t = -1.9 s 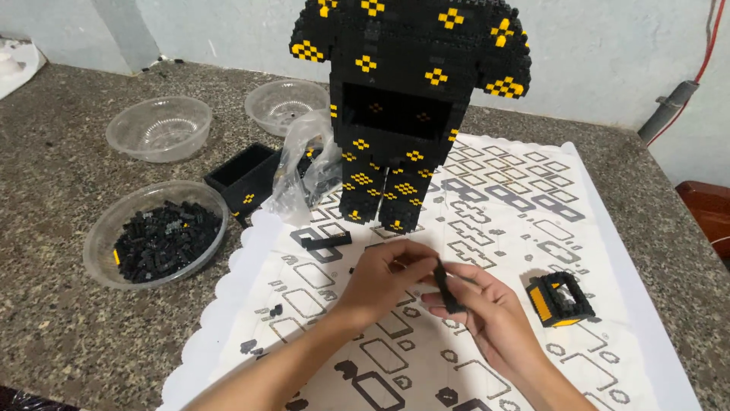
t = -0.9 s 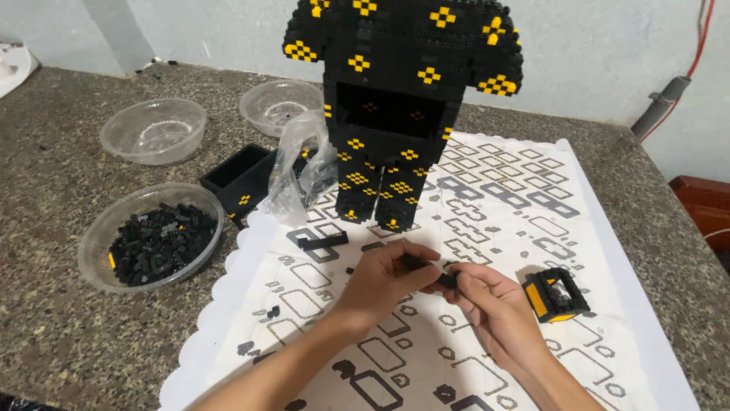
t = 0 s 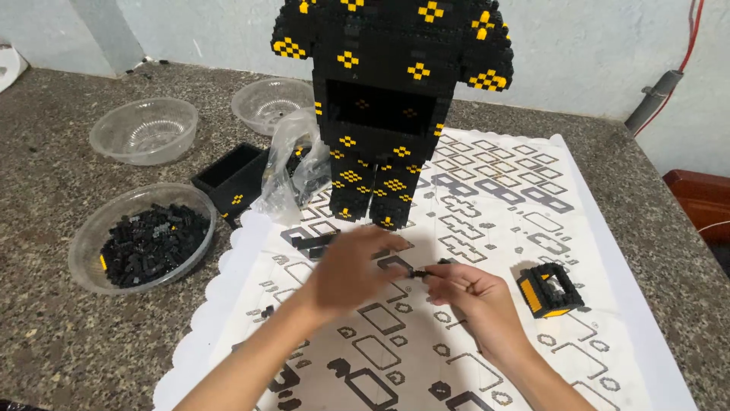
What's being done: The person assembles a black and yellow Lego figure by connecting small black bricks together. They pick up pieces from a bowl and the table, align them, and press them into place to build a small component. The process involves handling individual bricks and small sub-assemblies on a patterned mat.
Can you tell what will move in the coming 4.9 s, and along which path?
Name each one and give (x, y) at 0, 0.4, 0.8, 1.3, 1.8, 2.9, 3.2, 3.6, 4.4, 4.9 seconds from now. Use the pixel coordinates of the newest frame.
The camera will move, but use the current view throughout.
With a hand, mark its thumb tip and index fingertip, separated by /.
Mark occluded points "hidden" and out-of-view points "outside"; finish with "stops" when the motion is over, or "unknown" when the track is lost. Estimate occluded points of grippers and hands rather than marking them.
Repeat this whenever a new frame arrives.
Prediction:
small black brick assembly: (419, 274) (410, 274) (419, 274) (431, 273) (428, 274) (437, 271) (433, 277) stops
left hand: (407, 267)/(405, 247) (401, 254)/(406, 245) (402, 253)/(408, 249) (410, 261)/(423, 256) (425, 279)/(427, 272) (365, 232)/(382, 226) (415, 271)/(420, 266) (424, 277)/(428, 268) stops
right hand: (430, 284)/(423, 272) (416, 287)/(414, 265) (425, 289)/(409, 288) (442, 279)/(436, 261) (431, 290)/(430, 267) stops

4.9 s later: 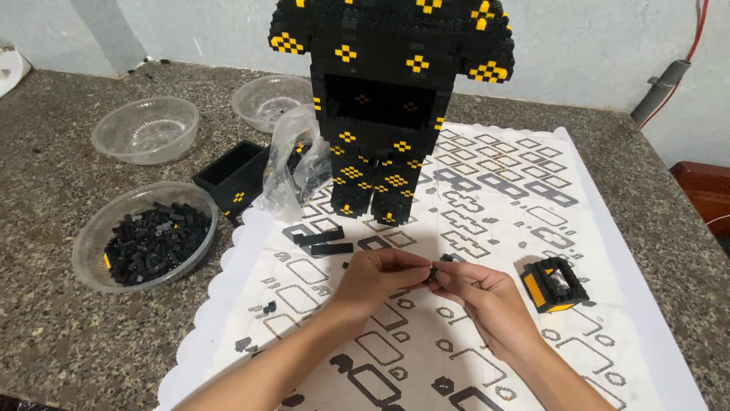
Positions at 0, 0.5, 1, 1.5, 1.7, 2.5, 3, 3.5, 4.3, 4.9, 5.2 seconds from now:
small black brick assembly: (432, 275) (430, 278) (429, 281) (434, 278) (431, 280) (421, 293) (416, 292) (421, 296) (422, 294) (423, 293) (430, 290)
small white plastic hammer: hidden hidden hidden hidden hidden hidden hidden (317, 188) (294, 174) (405, 237) (433, 251)
left hand: (427, 273)/(427, 264) (426, 275)/(426, 270) (426, 277)/(427, 273) (355, 228)/(370, 236) (324, 196)/(333, 185) (320, 203)/(313, 198) (318, 201)/(313, 203) (316, 198)/(302, 185) (300, 198)/(312, 199) (390, 262)/(388, 286) (417, 257)/(424, 251)
right hand: (443, 281)/(434, 265) (440, 283)/(429, 268) (440, 285)/(429, 271) (435, 288)/(429, 263) (434, 286)/(427, 264) (420, 298)/(416, 293) (417, 297)/(411, 290) (418, 306)/(414, 290) (420, 301)/(416, 291) (424, 298)/(418, 291) (428, 299)/(426, 268)

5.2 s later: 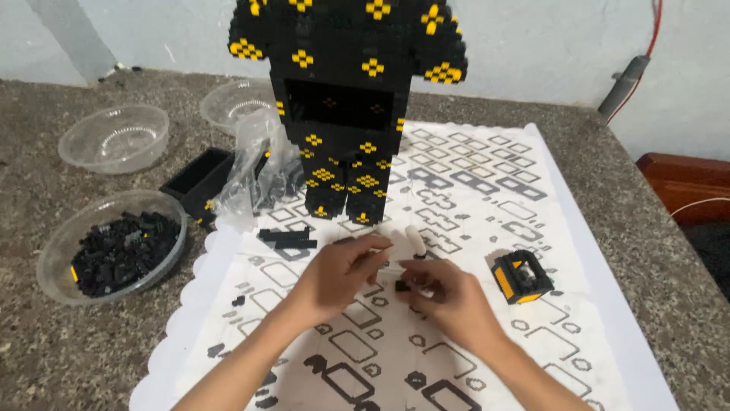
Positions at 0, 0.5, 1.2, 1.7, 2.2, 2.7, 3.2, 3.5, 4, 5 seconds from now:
small white plastic hammer: (401, 249) (393, 266) (389, 269) (389, 277) (388, 278) (388, 270) (382, 277) (386, 271) (388, 268) (375, 251)
left hand: (385, 256)/(394, 249) (381, 275)/(388, 270) (379, 276)/(383, 278) (380, 285)/(384, 283) (380, 282)/(382, 289) (381, 280)/(386, 279) (376, 283)/(379, 280) (381, 277)/(386, 273) (381, 277)/(386, 270) (364, 251)/(371, 245)
right hand: (400, 296)/(399, 266) (407, 289)/(402, 263) (410, 294)/(402, 258) (415, 296)/(402, 259) (419, 299)/(403, 259) (414, 294)/(407, 260) (416, 295)/(405, 262) (410, 294)/(412, 261) (414, 299)/(406, 260) (413, 295)/(412, 255)

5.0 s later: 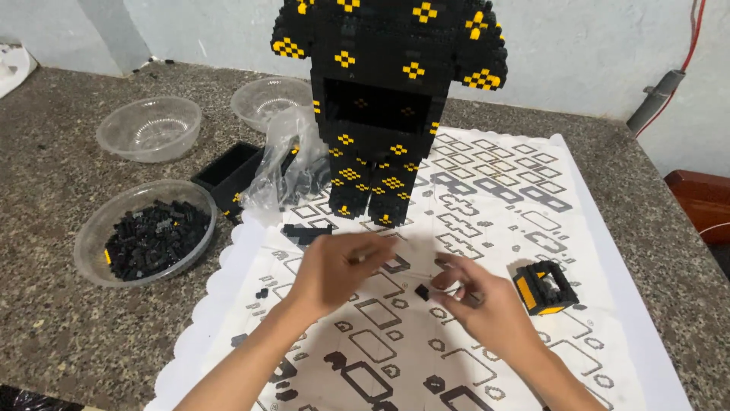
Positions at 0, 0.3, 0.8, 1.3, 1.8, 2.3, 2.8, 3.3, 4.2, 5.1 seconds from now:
small black brick assembly: (422, 292) (422, 292) (424, 290) (425, 290) (425, 288) (431, 289) (436, 281) (426, 284) (424, 286) (423, 293)
left hand: (390, 252)/(397, 247) (377, 263)/(389, 254) (296, 233)/(314, 221) (268, 305)/(276, 289) (350, 254)/(355, 248) (369, 252)/(378, 247) (401, 263)/(412, 262) (417, 284)/(422, 278) (415, 285)/(421, 279) (412, 291)/(421, 282)
right hand: (433, 300)/(434, 260) (448, 277)/(448, 254) (430, 295)/(426, 272) (431, 292)/(430, 272) (428, 295)/(429, 276) (434, 296)/(427, 278) (440, 287)/(431, 268) (435, 292)/(421, 271) (430, 296)/(421, 274) (426, 304)/(419, 281)

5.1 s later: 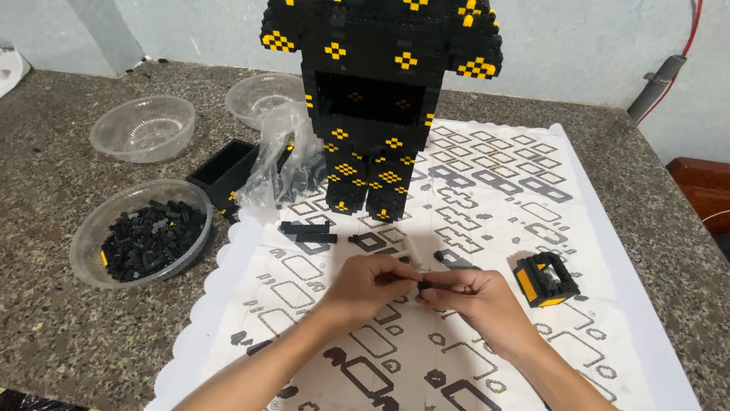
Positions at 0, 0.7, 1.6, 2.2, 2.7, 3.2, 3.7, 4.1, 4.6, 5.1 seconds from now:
small white plastic hammer: (408, 250) (408, 250) (416, 259) (422, 266) (416, 272) (419, 265) (410, 284) (414, 285) (418, 278) (414, 272)
left hand: (412, 285)/(420, 276) (413, 283)/(421, 278) (402, 269)/(406, 280) (406, 271)/(414, 265) (405, 274)/(412, 279) (404, 275)/(413, 261) (391, 283)/(404, 278) (402, 287)/(409, 281) (407, 282)/(415, 277) (400, 279)/(409, 275)
right hand: (426, 297)/(418, 275) (424, 297)/(418, 276) (426, 298)/(434, 260) (426, 297)/(431, 258) stops

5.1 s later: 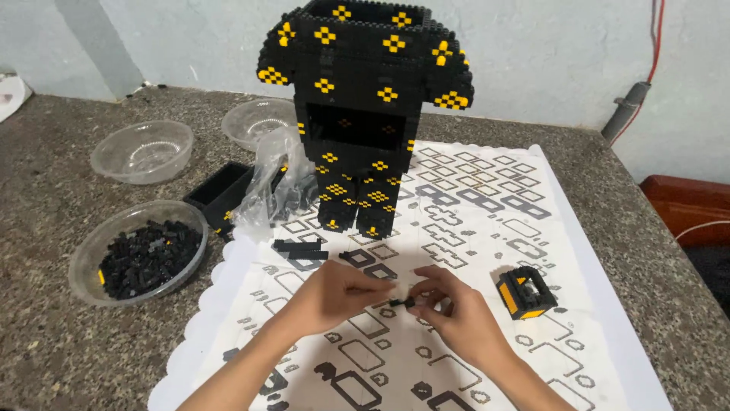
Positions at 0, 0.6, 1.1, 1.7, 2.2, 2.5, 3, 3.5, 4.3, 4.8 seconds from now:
black brick bar with raised ends: (298, 245) (298, 245) (302, 247) (306, 248) (321, 243) (368, 250) (409, 286) (413, 285) (430, 271) (429, 281)
small white plastic hammer: (399, 287) (375, 259) (375, 265) (375, 265) (375, 265) (375, 265) hidden hidden hidden hidden
left hand: (387, 293)/(396, 290) (360, 267)/(371, 254) (319, 244)/(320, 221) (313, 254)/(307, 231) (319, 247)/(327, 241) (377, 261)/(383, 240) (401, 278)/(401, 275) (393, 272)/(406, 262) (408, 292)/(410, 280) (404, 288)/(408, 281)
right hand: (415, 310)/(414, 277) (411, 311)/(412, 278) (413, 309)/(411, 278) (415, 311)/(412, 279) (414, 310)/(409, 280) (412, 312)/(408, 286) (414, 303)/(409, 295) (421, 292)/(411, 286) (432, 284)/(432, 281) (420, 293)/(423, 274)

